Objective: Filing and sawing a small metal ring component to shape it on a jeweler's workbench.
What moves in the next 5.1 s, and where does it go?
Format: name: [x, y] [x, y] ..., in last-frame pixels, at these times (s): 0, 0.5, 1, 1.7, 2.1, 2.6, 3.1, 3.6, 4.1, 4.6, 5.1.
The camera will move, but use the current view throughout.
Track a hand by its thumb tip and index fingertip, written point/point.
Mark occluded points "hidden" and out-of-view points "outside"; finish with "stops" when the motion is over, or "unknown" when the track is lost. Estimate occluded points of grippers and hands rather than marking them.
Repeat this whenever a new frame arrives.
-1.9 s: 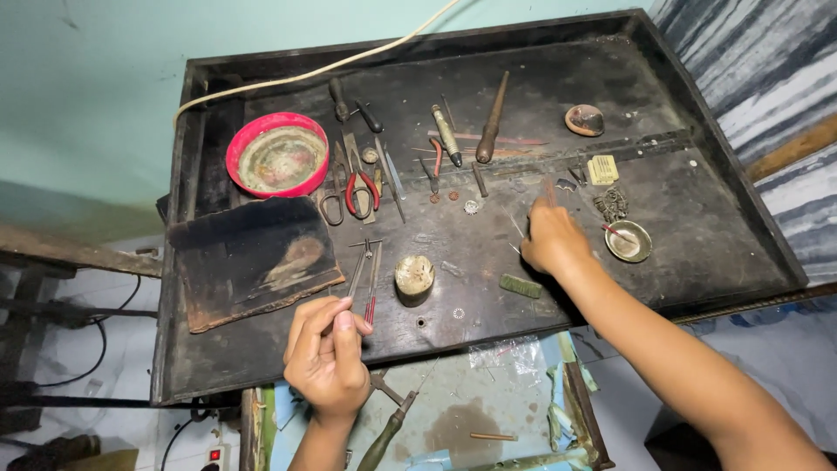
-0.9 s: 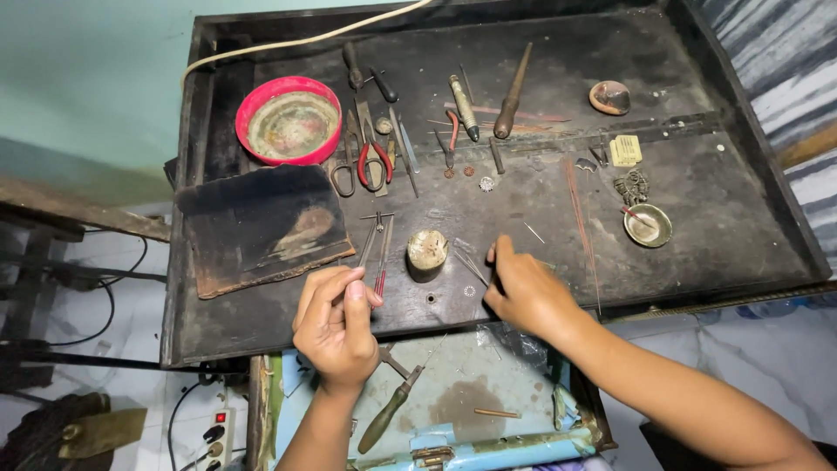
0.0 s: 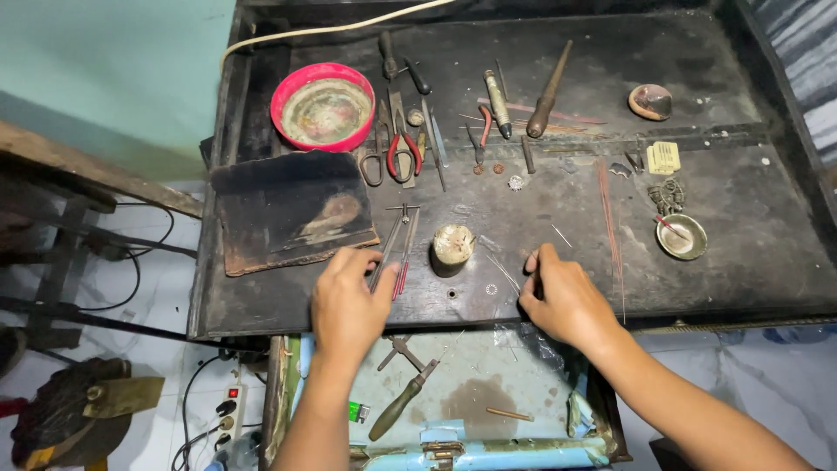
small olive-green block brush: [559, 268] [559, 268] [559, 268] [559, 268] [559, 268] [541, 268] [417, 307] [439, 213] [451, 213] [454, 226] [452, 237]
bunch of thin silver wires: [502, 267] [498, 268] [509, 281] [507, 267] [533, 270] [550, 286] stops
left hand: [394, 266]/[381, 259] [376, 257]/[368, 252] [303, 256]/[300, 246] [433, 293]/[439, 287] [336, 258]/[341, 249] [426, 302]/[429, 286] [414, 315]/[421, 302] [429, 231]/[433, 215] [430, 232]/[439, 234] [441, 247]/[440, 245] [458, 257]/[450, 253]
right hand: [531, 292]/[535, 275] [518, 297]/[527, 277] [460, 388]/[456, 374] [520, 291]/[523, 279] [552, 290]/[550, 274] [560, 271]/[556, 266] [461, 315]/[465, 305] [501, 232]/[493, 207] [496, 190]/[434, 190] [474, 187]/[425, 204] [471, 195]/[424, 214]

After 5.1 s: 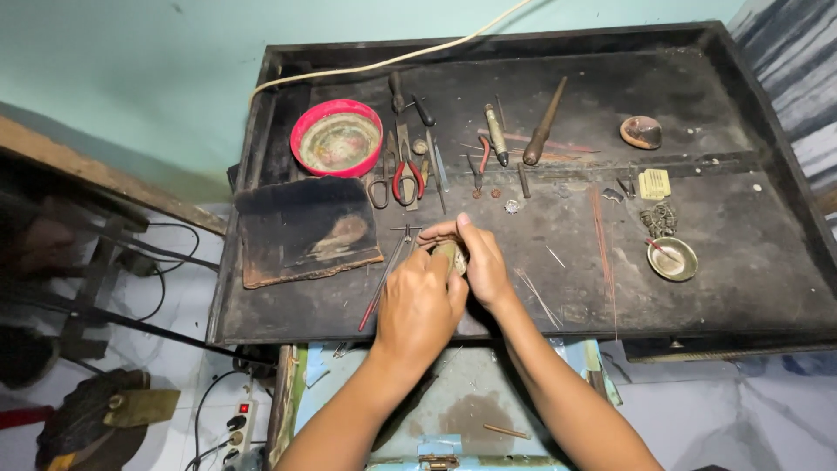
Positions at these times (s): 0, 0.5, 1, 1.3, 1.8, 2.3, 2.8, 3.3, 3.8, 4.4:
small olive-green block brush: [446, 254] [446, 257] [446, 257] [448, 241] [450, 235] [449, 262] [455, 266] [410, 285] [421, 276] [456, 345]
left hand: [451, 272]/[444, 269] [446, 280]/[437, 281] [429, 258]/[444, 250] [426, 236]/[450, 235] [434, 235]/[444, 232] [435, 281]/[444, 270] [434, 279]/[453, 271] [406, 300]/[404, 290] [421, 299]/[426, 267] [435, 333]/[426, 317]
right hand: [465, 216]/[423, 234] [469, 219]/[425, 235] [466, 220]/[426, 235] [469, 218]/[428, 229] [474, 218]/[432, 220] [483, 225]/[435, 227] [474, 237]/[432, 238] [480, 278]/[466, 254] [470, 343]/[463, 333] [464, 352]/[462, 336]

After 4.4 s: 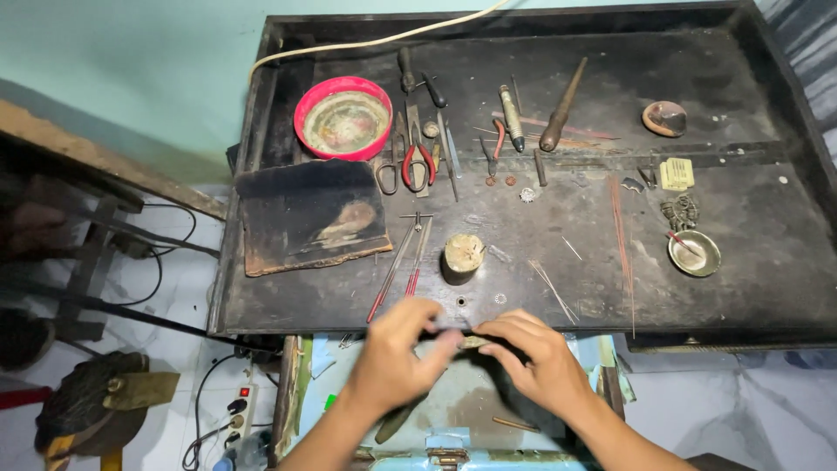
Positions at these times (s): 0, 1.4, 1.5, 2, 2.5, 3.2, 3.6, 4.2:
small olive-green block brush: [472, 341] [469, 395] [465, 397] [469, 400] [475, 396] [475, 393] [474, 391] [499, 367]
pair of red-handled tweezers: [404, 266] [406, 293] [405, 292] [382, 288] [466, 118] [461, 109] [461, 120] [468, 136]
left hand: [451, 330]/[441, 313] [380, 326]/[380, 327] [385, 330]/[381, 332] [364, 322]/[368, 312] [465, 147]/[457, 145] [464, 144]/[461, 134] [454, 134]/[450, 124] [453, 150]/[453, 153]
right hand: [481, 349]/[478, 332] [470, 402]/[461, 383] [466, 404]/[458, 387] [469, 404]/[461, 390] [474, 397]/[473, 389] [473, 398]/[470, 387] [474, 397]/[469, 385] [498, 376]/[498, 357]

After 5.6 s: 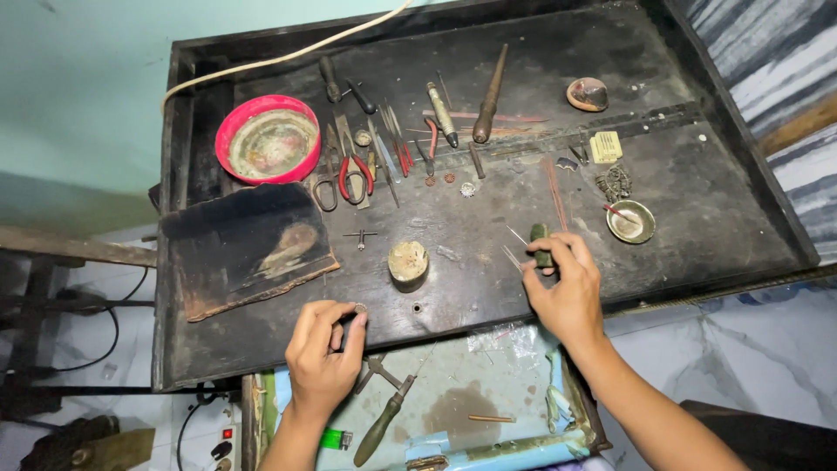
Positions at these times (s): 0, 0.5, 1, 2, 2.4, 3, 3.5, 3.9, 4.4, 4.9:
small olive-green block brush: [541, 245] [547, 217] [551, 232] [494, 205] [450, 199] [450, 209] [440, 221] [460, 201] [414, 229] [431, 237]
small silver ring: [360, 309] [347, 302] [345, 303] stops
round silver filigree piece: [468, 188] [468, 188] [468, 188] [468, 188] [460, 191] [445, 196] [430, 201] [367, 197] stops
left hand: [360, 318]/[354, 310] [346, 311]/[340, 305] stops
right hand: [529, 263]/[528, 252] [538, 235]/[534, 222] [536, 251]/[536, 239] [505, 213]/[495, 208] [462, 208]/[454, 198] [458, 219]/[449, 213] [451, 230]/[443, 225] [469, 208]/[463, 202] [429, 233]/[419, 234] [457, 227]/[439, 236]

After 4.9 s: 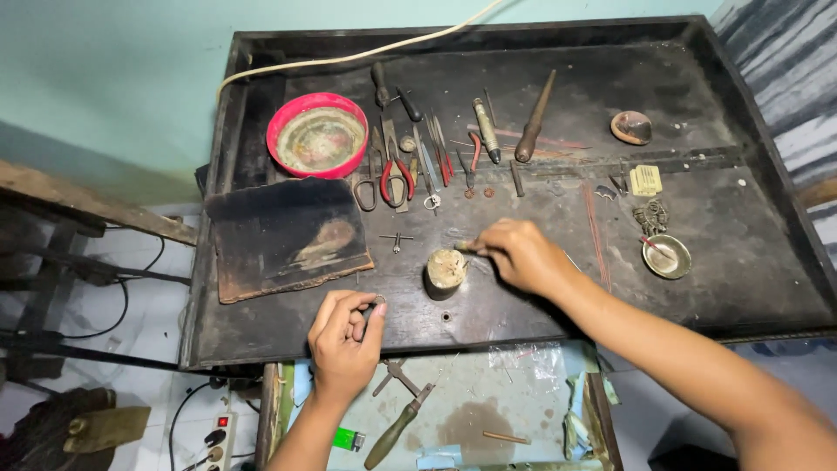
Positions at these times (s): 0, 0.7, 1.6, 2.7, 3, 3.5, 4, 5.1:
small olive-green block brush: [468, 246] [456, 219] [423, 219] [515, 234] [491, 267] [480, 293] [486, 304] [488, 283]
right hand: [496, 239]/[477, 246] [465, 217]/[459, 218] [447, 226]/[438, 230] [528, 238]/[524, 244] [508, 265]/[498, 268] [494, 288]/[489, 295] [505, 308]/[499, 312] [502, 291]/[495, 293]

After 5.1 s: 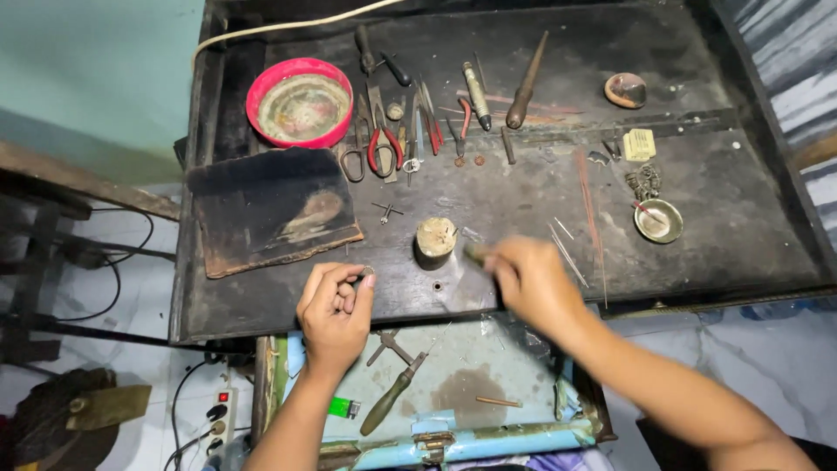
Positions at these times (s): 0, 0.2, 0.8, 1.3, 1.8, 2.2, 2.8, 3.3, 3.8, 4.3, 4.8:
small olive-green block brush: [479, 254] [450, 194] [452, 211] [461, 260] [446, 272] [397, 288] [356, 200] [416, 203] [394, 208] [395, 254] [432, 287]
small silver ring: [368, 271] [365, 271] [363, 270] [361, 268] [347, 275] [349, 276] stops
small T-shaped metal gauge: [388, 209] [388, 209] [388, 209] [388, 209] [388, 209] [388, 209] [396, 206] [473, 208] [520, 205] [524, 197] [524, 197]
left hand: [365, 275]/[360, 269] [362, 276]/[358, 269] [361, 276]/[356, 269] [358, 273]/[353, 267] [351, 283]/[342, 276] [386, 292]/[391, 279] [345, 212]/[348, 197] [400, 219]/[403, 220] [390, 228]/[389, 232] [397, 283]/[393, 286] [409, 292]/[412, 290]
right hand: [492, 261]/[486, 264] [463, 205]/[459, 204] [462, 220]/[463, 224] [493, 273]/[467, 269] [473, 286]/[446, 287] [437, 279]/[419, 282] [403, 209]/[398, 208] [483, 216]/[481, 213] [528, 205]/[525, 200] [503, 249]/[500, 241] [497, 309]/[492, 303]

